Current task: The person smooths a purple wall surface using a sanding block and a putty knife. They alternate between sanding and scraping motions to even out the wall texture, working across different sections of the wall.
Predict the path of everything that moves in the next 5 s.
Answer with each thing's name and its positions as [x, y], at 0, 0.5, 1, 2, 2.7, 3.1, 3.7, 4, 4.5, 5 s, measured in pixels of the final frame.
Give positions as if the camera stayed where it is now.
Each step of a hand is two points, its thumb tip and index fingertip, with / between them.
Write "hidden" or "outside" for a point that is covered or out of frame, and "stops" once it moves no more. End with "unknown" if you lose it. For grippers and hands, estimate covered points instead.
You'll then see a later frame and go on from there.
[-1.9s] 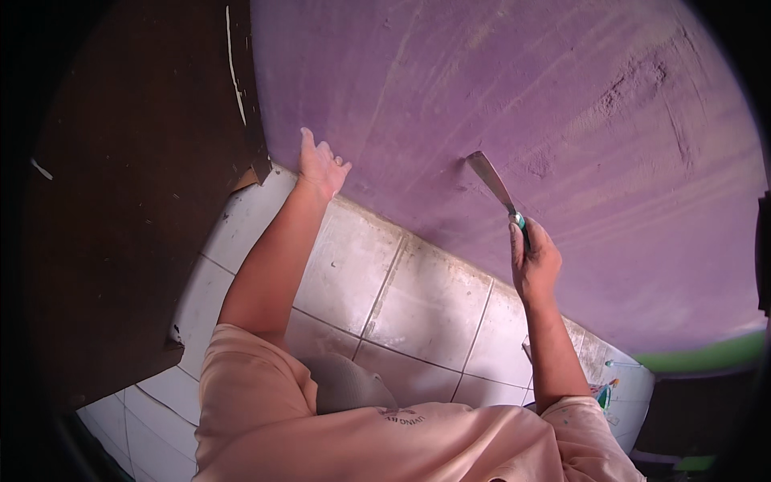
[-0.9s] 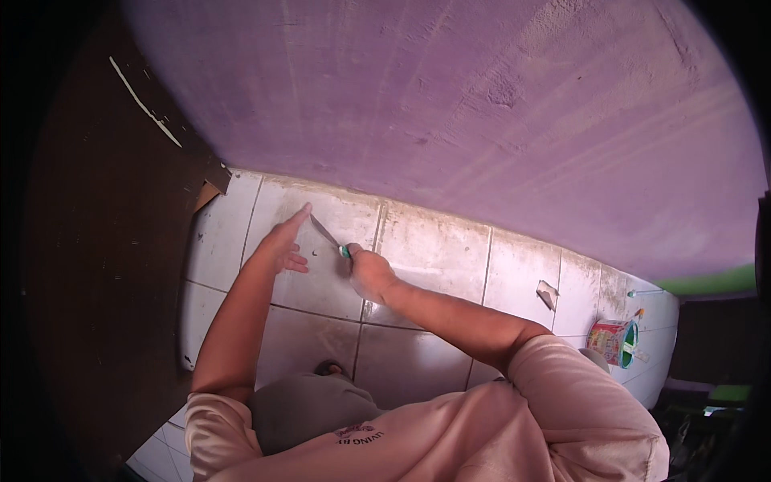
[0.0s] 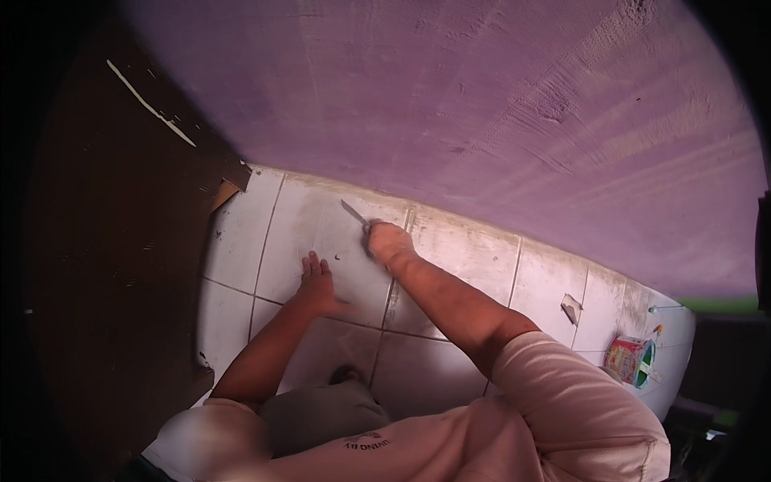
putty knife with teal handle: [363, 222] [546, 265] [501, 258] [491, 237] [505, 253] [522, 267] [574, 266] [573, 268] [610, 323] [621, 305]
left hand: [353, 313]/[320, 262] [357, 313]/[321, 260] [369, 321]/[348, 259] [378, 318]/[350, 257] [375, 315]/[351, 256] [372, 318]/[345, 259] [360, 311]/[338, 260] [448, 290]/[438, 228] [489, 345]/[474, 279] [500, 333]/[487, 267]
right hand: [376, 232]/[378, 231] [534, 272]/[541, 272] [502, 266]/[508, 249] [483, 256]/[484, 256] [510, 266]/[509, 262] [530, 275]/[530, 272] [560, 280]/[560, 282] [571, 283]/[570, 282] [609, 324]/[603, 327] [612, 306]/[607, 308]

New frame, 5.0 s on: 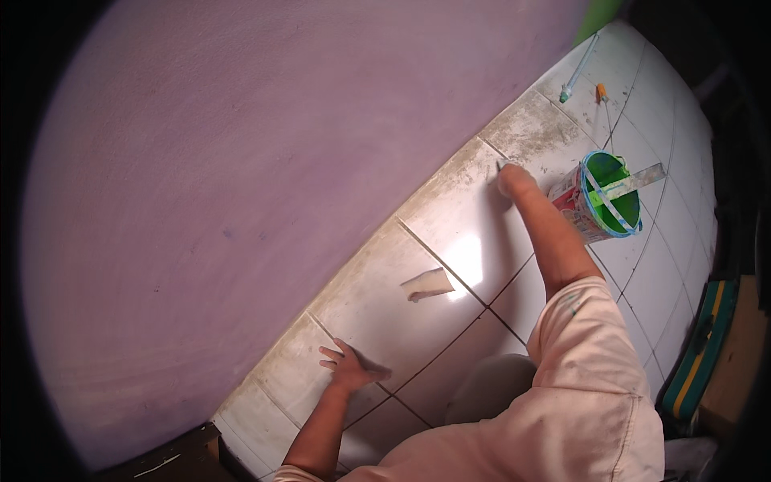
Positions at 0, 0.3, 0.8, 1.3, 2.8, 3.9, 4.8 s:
putty knife with teal handle: [506, 166] [488, 159] [486, 160] [485, 162] [495, 168] [436, 200] [483, 277]
right hand: [496, 185]/[498, 188] [484, 174]/[488, 181] [480, 174]/[486, 175] [489, 168]/[498, 167] [483, 164]/[495, 164] [418, 206]/[429, 206] [437, 299]/[436, 283]

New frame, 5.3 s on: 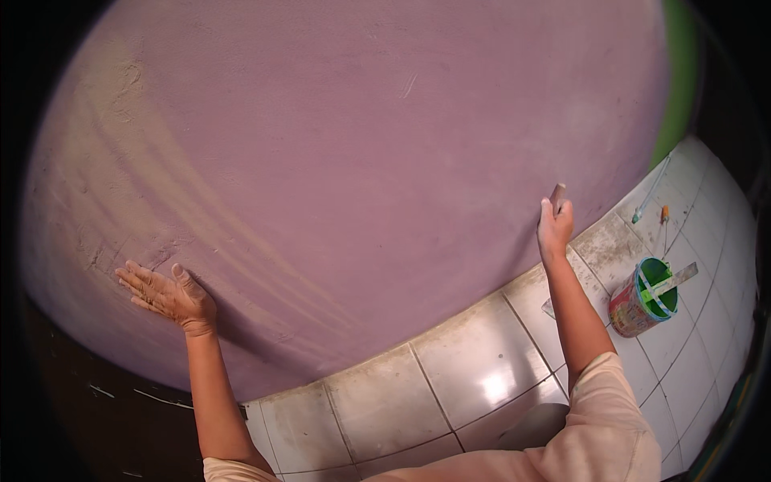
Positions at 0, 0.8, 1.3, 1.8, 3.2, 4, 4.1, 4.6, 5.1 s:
folded piece of sandpaper: [558, 199] [524, 241] [489, 217] [409, 204] [561, 210] [508, 115] [405, 103] [418, 86] [531, 21]
right hand: [547, 200]/[552, 207] [507, 231]/[501, 241] [480, 218]/[482, 225] [434, 198]/[440, 213] [561, 193]/[549, 206] [494, 116]/[494, 143] [422, 104]/[438, 135] [421, 107]/[427, 126] [485, 18]/[482, 50]

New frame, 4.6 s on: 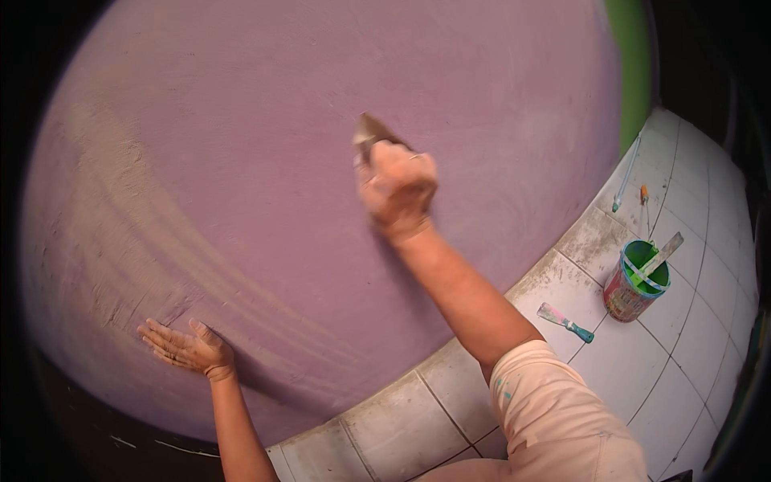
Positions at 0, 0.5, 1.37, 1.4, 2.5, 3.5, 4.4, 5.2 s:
folded piece of sandpaper: [376, 136] [464, 52] [270, 214] [278, 155] [254, 320] [170, 284] [183, 294] [91, 228]
left hand: [194, 317]/[147, 318] [196, 316]/[149, 316] [200, 317]/[154, 317] [200, 316]/[154, 317] [213, 329]/[176, 311] [212, 356]/[177, 324] [177, 390]/[169, 358] [157, 394]/[154, 366]
right hand: [380, 157]/[388, 173] [422, 62]/[425, 91] [287, 222]/[302, 230] [293, 163]/[308, 173] [256, 305]/[266, 305] [178, 278]/[192, 279] [189, 281]/[201, 284] [107, 253]/[122, 253]

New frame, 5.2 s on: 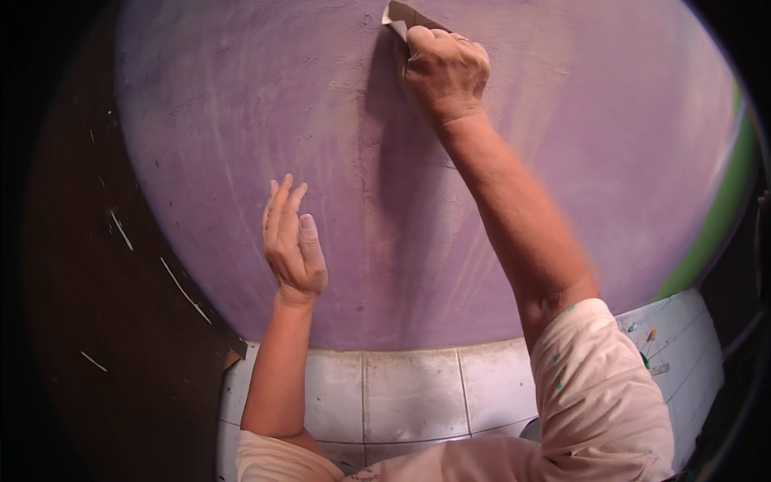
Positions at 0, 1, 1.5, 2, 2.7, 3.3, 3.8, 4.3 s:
folded piece of sandpaper: [407, 22] [334, 201] [339, 279] [285, 159] [515, 339] [511, 337] [494, 349] [489, 347]
left hand: [305, 217]/[304, 188] [269, 216]/[276, 189] [229, 215]/[248, 190] [223, 220]/[233, 186] [395, 177]/[377, 134] [351, 112]/[283, 94] [403, 330]/[427, 305] [407, 316]/[411, 291]
right hand: [392, 54]/[412, 73] [356, 192]/[363, 194] [345, 272]/[348, 268] [314, 172]/[319, 171] [507, 349]/[518, 345] [508, 345]/[513, 336] [488, 353]/[497, 351] [487, 352]/[494, 348]

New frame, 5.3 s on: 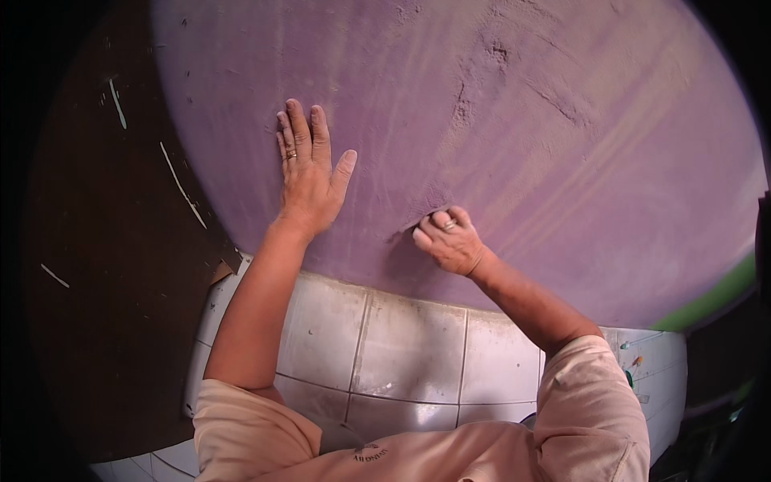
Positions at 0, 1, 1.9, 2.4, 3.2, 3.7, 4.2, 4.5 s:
putty knife with teal handle: [564, 371] [564, 371] [564, 371] [550, 368] [415, 257] [416, 252] [432, 218] [426, 237]
folded piece of sandpaper: [424, 221] [425, 248] [368, 360] [410, 359] [406, 289] [420, 283] [444, 256] [435, 271]
left hand: [354, 154]/[313, 105] [348, 157]/[312, 110] [365, 354]/[362, 353] [403, 352]/[409, 352] [412, 244]/[406, 254] [417, 229]/[402, 246] [435, 196]/[415, 219] [429, 211]/[409, 231]
right hand: [427, 236]/[424, 232] [425, 267]/[424, 265] [558, 345]/[565, 344] [543, 378]/[548, 373] [401, 262]/[396, 261] [399, 257]/[400, 244] [408, 239]/[407, 225] [413, 244]/[408, 233]

